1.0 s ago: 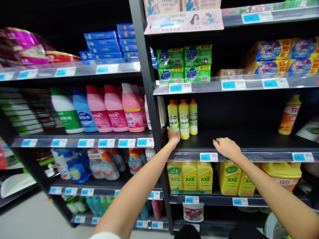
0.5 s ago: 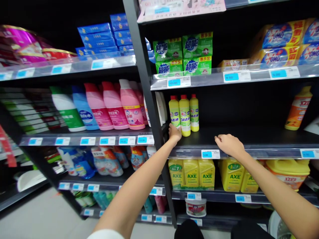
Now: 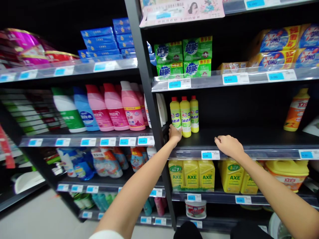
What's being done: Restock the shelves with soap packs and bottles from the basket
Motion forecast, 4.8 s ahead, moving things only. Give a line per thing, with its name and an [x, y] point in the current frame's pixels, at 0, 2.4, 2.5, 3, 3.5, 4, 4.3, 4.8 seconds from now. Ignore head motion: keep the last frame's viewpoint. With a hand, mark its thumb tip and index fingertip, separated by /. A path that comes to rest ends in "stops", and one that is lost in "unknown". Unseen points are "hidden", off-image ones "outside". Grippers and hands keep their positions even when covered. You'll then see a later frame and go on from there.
yellow dish soap bottle with red cap: hidden outside outside [317, 194] [238, 150] [213, 121] [206, 117] [197, 118]
right hand: [216, 138]/[218, 144] outside outside outside/[317, 125] [247, 136]/[244, 133] [208, 123]/[211, 122] [202, 122]/[206, 119] [194, 124]/[197, 120]

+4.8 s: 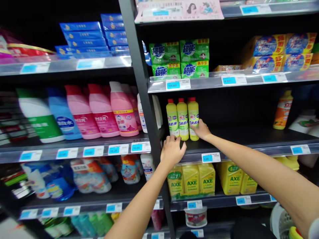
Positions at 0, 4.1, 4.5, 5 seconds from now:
orange-label detergent bottle with yellow cap: hidden outside [307, 190] [256, 177]
gray shopping basket: [287, 224] [287, 224] [287, 224] outside
left hand: [183, 143]/[180, 140] [202, 152]/[200, 147] outside/[303, 200] [276, 203]/[261, 187]
right hand: [191, 126]/[194, 122] outside [314, 148]/[313, 126] outside

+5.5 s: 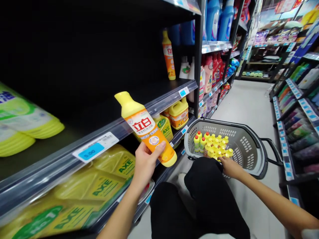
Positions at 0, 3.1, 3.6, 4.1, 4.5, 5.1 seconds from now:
orange-label detergent bottle with yellow cap: [146, 129] [160, 61] [160, 61] [160, 57] stops
gray shopping basket: [225, 147] hidden hidden [234, 150] [238, 151] [241, 153]
yellow dish soap bottle with red cap: [202, 144] [202, 144] [202, 144] [202, 144] [202, 144] [210, 131]
left hand: [165, 143]/[159, 139] [170, 70]/[164, 66] [171, 70]/[164, 67] [170, 51]/[166, 47] [212, 115]/[207, 117] [180, 159]/[178, 161]

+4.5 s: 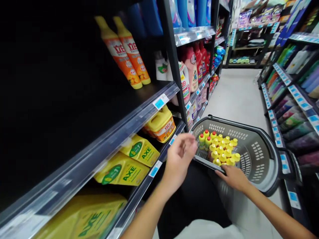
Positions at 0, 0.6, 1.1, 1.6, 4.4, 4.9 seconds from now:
yellow dish soap bottle with red cap: [208, 143] [207, 142] [206, 140] [195, 152] hidden hidden
left hand: [197, 142]/[192, 140] [169, 185]/[169, 184] [174, 182]/[176, 183] [187, 177]/[186, 166] unknown
right hand: [217, 170]/[221, 172] [208, 139]/[210, 138] [208, 136]/[212, 137] [210, 133]/[201, 129] unknown

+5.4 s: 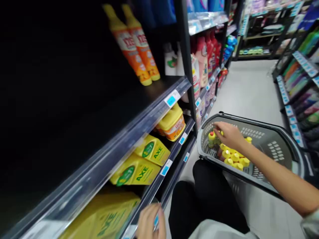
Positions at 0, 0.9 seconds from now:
right hand: [215, 130]/[212, 127] [212, 137]/[214, 135]

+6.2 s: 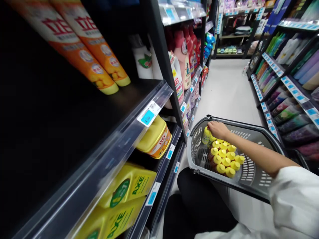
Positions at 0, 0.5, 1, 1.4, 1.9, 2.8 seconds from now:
yellow dish soap bottle with red cap: [208, 134] [199, 162] hidden hidden hidden hidden

